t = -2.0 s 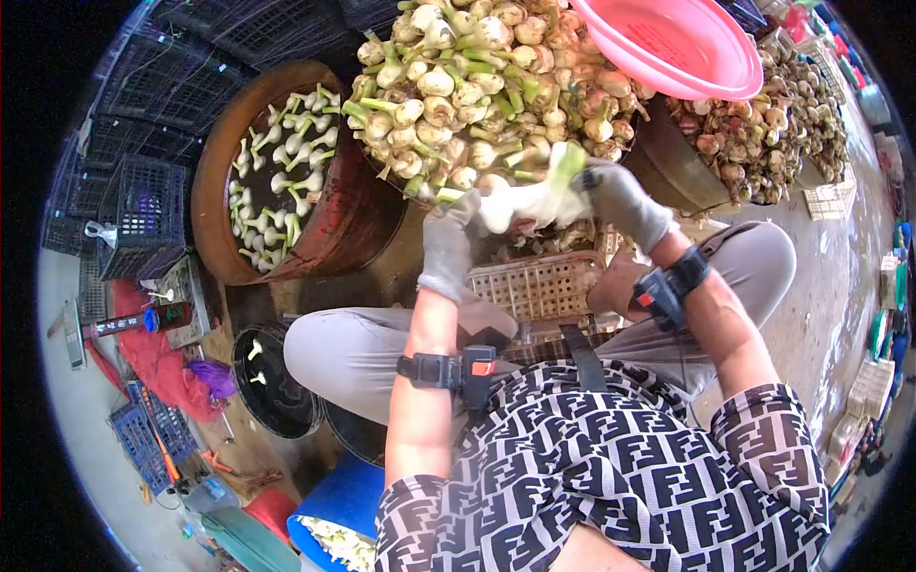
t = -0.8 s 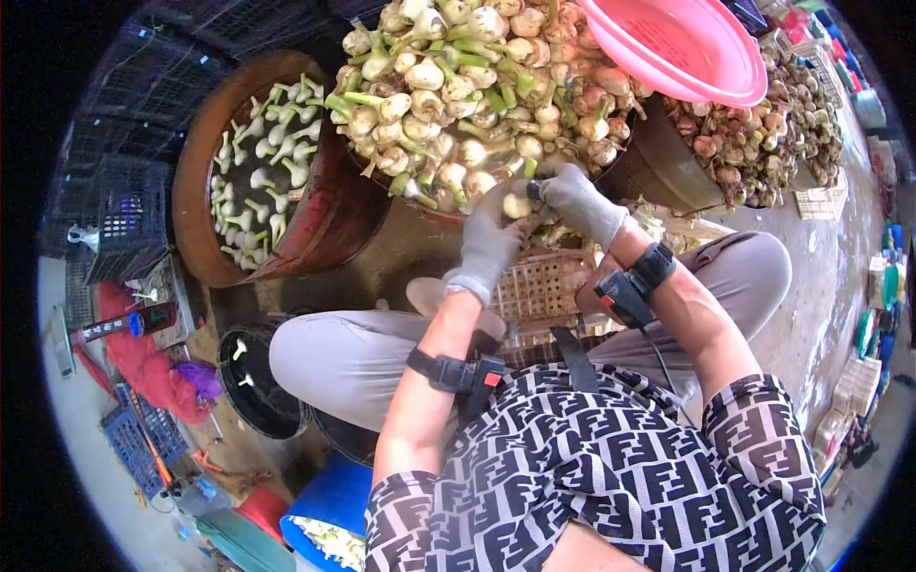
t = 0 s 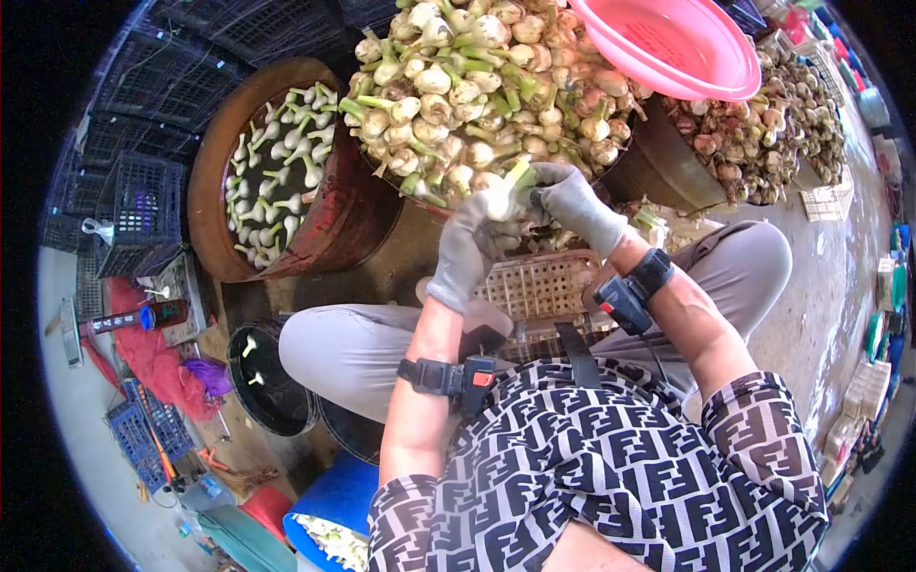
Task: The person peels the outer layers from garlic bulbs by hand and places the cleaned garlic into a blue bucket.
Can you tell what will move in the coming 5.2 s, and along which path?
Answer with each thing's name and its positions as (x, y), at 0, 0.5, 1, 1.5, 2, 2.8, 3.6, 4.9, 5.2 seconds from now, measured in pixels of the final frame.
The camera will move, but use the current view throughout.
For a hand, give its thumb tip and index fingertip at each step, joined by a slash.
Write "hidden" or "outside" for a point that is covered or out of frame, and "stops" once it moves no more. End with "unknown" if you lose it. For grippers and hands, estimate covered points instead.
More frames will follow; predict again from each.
garlic bulb with green stalk: (499, 200) (497, 207) (493, 197) (273, 368) hidden hidden hidden hidden hidden
garlic bulb with green stalk: hidden hidden hidden (518, 200) (517, 197) (496, 204) (502, 196) hidden hidden
left hand: (487, 199)/(502, 190) (477, 193)/(489, 199) (466, 184)/(469, 177) (246, 358)/(243, 351) (346, 232)/(332, 210) (476, 197)/(501, 192) (487, 186)/(485, 189) unknown
right hand: (523, 195)/(517, 189) (527, 211)/(516, 200) (583, 182)/(578, 183) (543, 174)/(539, 161) (533, 176)/(535, 173) (521, 205)/(514, 193) (551, 199)/(548, 194) unknown

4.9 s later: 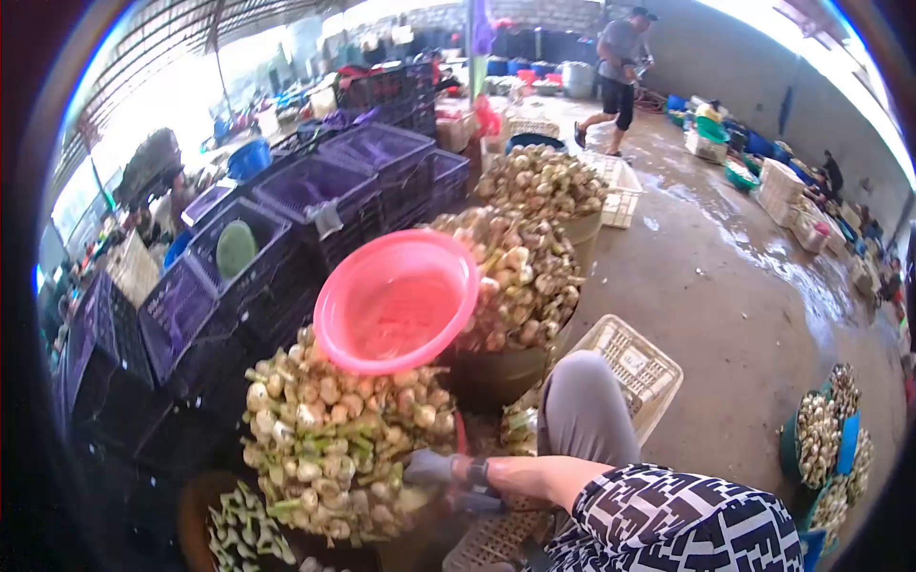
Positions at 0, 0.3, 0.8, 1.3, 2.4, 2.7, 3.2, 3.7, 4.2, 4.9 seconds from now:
garlic bulb with green stalk: hidden (419, 508) (409, 527) (405, 524) (303, 553) hidden hidden hidden hidden hidden
garlic bulb with green stalk: hidden hidden hidden hidden hidden hidden (424, 490) (404, 525) stops

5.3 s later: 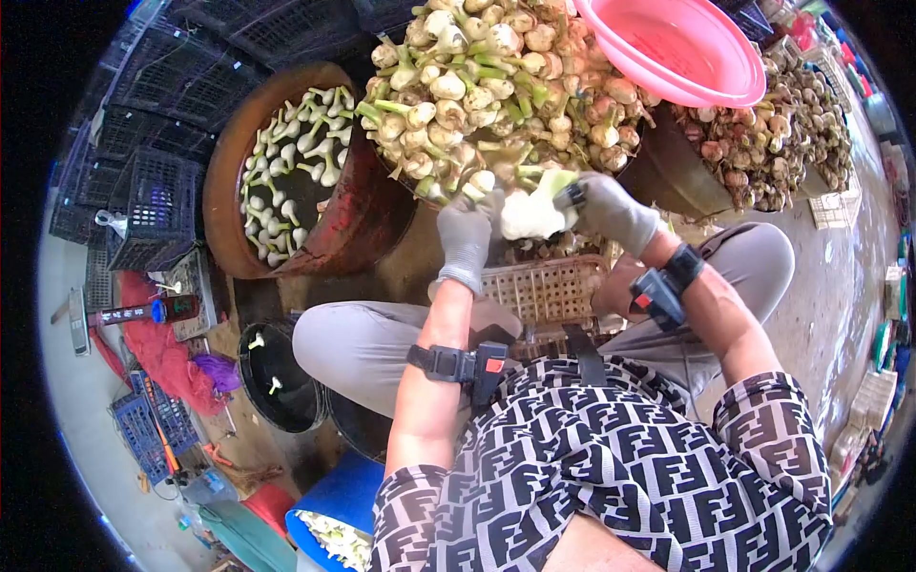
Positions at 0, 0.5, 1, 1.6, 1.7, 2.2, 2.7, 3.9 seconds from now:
garlic bulb with green stalk: (515, 214) (454, 184) (288, 159) hidden hidden hidden hidden hidden
garlic bulb with green stalk: hidden hidden hidden (520, 178) (527, 187) (513, 205) (508, 209) (284, 189)
left hand: (493, 196)/(493, 196) (429, 182)/(447, 172) (311, 169)/(331, 155) (539, 204)/(502, 156) (546, 214)/(512, 165) (518, 211)/(519, 192) (479, 195)/(500, 195) (361, 184)/(372, 177)
right hand: (560, 215)/(554, 204) (664, 193)/(660, 191) (555, 174)/(549, 164) (533, 160)/(534, 163) (529, 170)/(530, 176) (543, 202)/(533, 197) (532, 214)/(527, 203) (557, 183)/(548, 173)

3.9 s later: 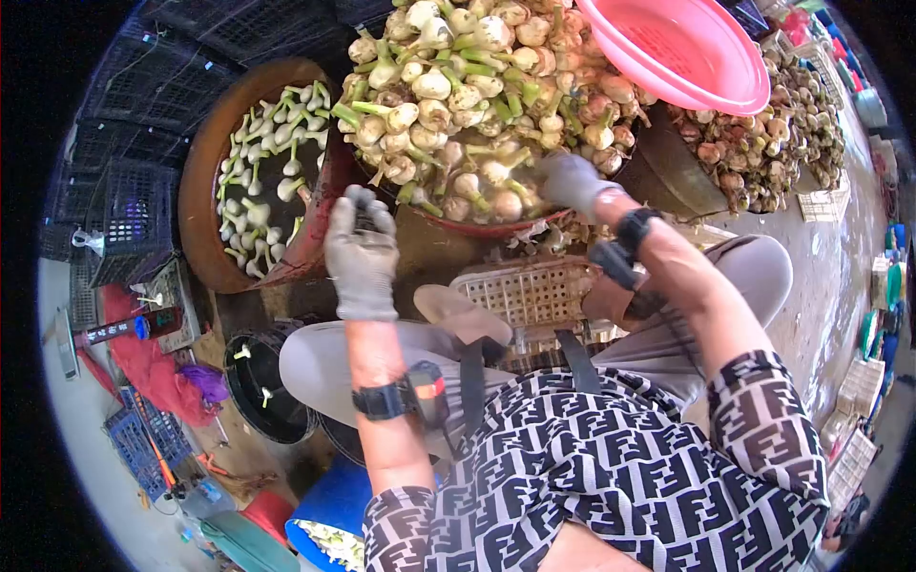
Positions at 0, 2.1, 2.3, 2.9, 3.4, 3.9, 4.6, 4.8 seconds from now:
garlic bulb with green stalk: hidden (518, 218) (505, 203) (493, 194) (478, 204) (505, 215) (452, 206) (461, 206)
left hand: (339, 202)/(351, 194) (508, 216)/(522, 205) (502, 206)/(511, 201) (500, 200)/(509, 189) (460, 188)/(490, 171) (492, 187)/(503, 173) (441, 190)/(443, 161) (468, 192)/(469, 166)
right hand: (549, 189)/(539, 177) (554, 225)/(533, 195) (547, 214)/(535, 189) (538, 212)/(527, 205) (610, 202)/(605, 198) (519, 220)/(512, 190) (540, 215)/(538, 203) (496, 215)/(502, 198)

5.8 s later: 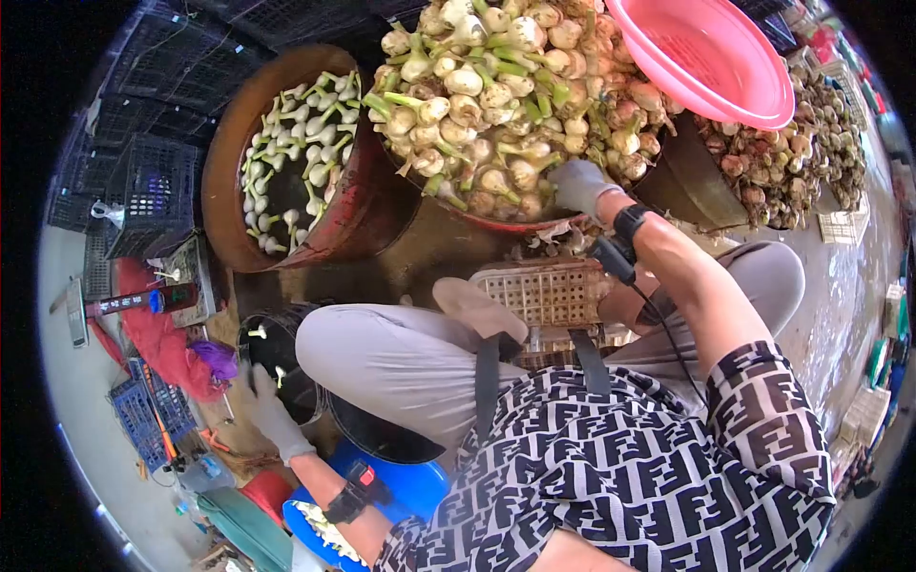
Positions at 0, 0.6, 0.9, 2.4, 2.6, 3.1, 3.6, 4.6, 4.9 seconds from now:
garlic bulb with green stalk: hidden (541, 219) (533, 220) (491, 195) (508, 202) (336, 142) hidden hidden hidden
left hand: (259, 368)/(249, 360) (562, 242)/(532, 188) (544, 242)/(527, 190) (470, 195)/(485, 182) (490, 200)/(504, 191) (332, 169)/(353, 159) (424, 183)/(440, 177) (553, 239)/(528, 192) (544, 237)/(535, 190)
right hand: (562, 192)/(560, 186) (547, 198)/(549, 206) (548, 211)/(547, 214) (668, 228)/(667, 223) (638, 220)/(640, 189) (559, 198)/(548, 184) (542, 196)/(537, 191) (546, 197)/(552, 198) (559, 221)/(550, 211)

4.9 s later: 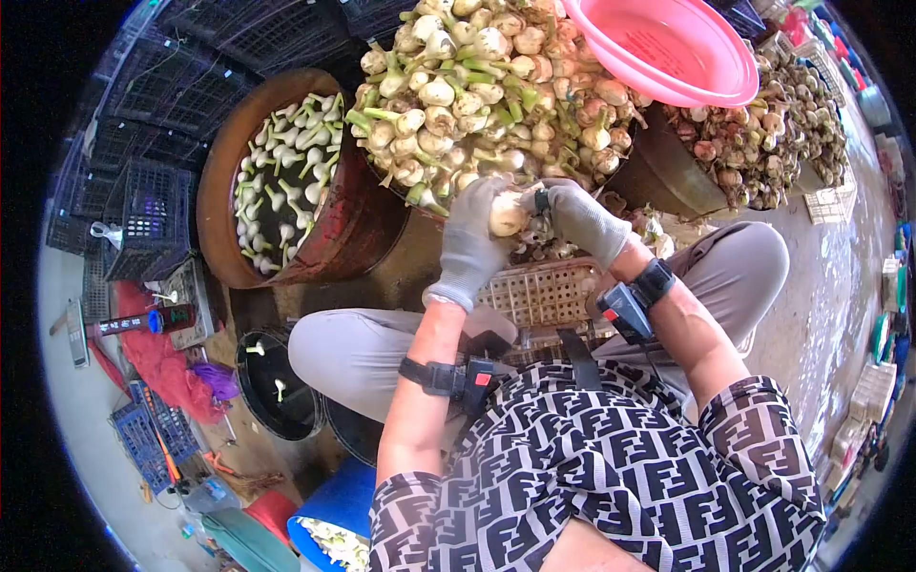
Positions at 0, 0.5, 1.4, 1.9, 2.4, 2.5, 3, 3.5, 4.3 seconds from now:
garlic bulb with green stalk: (508, 213) (505, 220) (489, 202) (494, 212) (278, 201) hidden hidden hidden hidden
garlic bulb with green stalk: hidden hidden hidden hidden hidden hidden (528, 203) (510, 213) (492, 208)
left hand: (517, 229)/(503, 184) (495, 214)/(506, 197) (457, 191)/(473, 196) (460, 205)/(467, 196) (340, 186)/(356, 171) (363, 189)/(379, 176) (489, 203)/(469, 183) (525, 225)/(506, 194) (457, 191)/(469, 190)
right hand: (531, 213)/(521, 205) (536, 216)/(525, 208) (531, 210)/(524, 203) (622, 175)/(618, 174) (556, 187)/(550, 183) (516, 195)/(514, 192) (529, 184)/(529, 179) (535, 209)/(527, 201) (535, 220)/(536, 213)

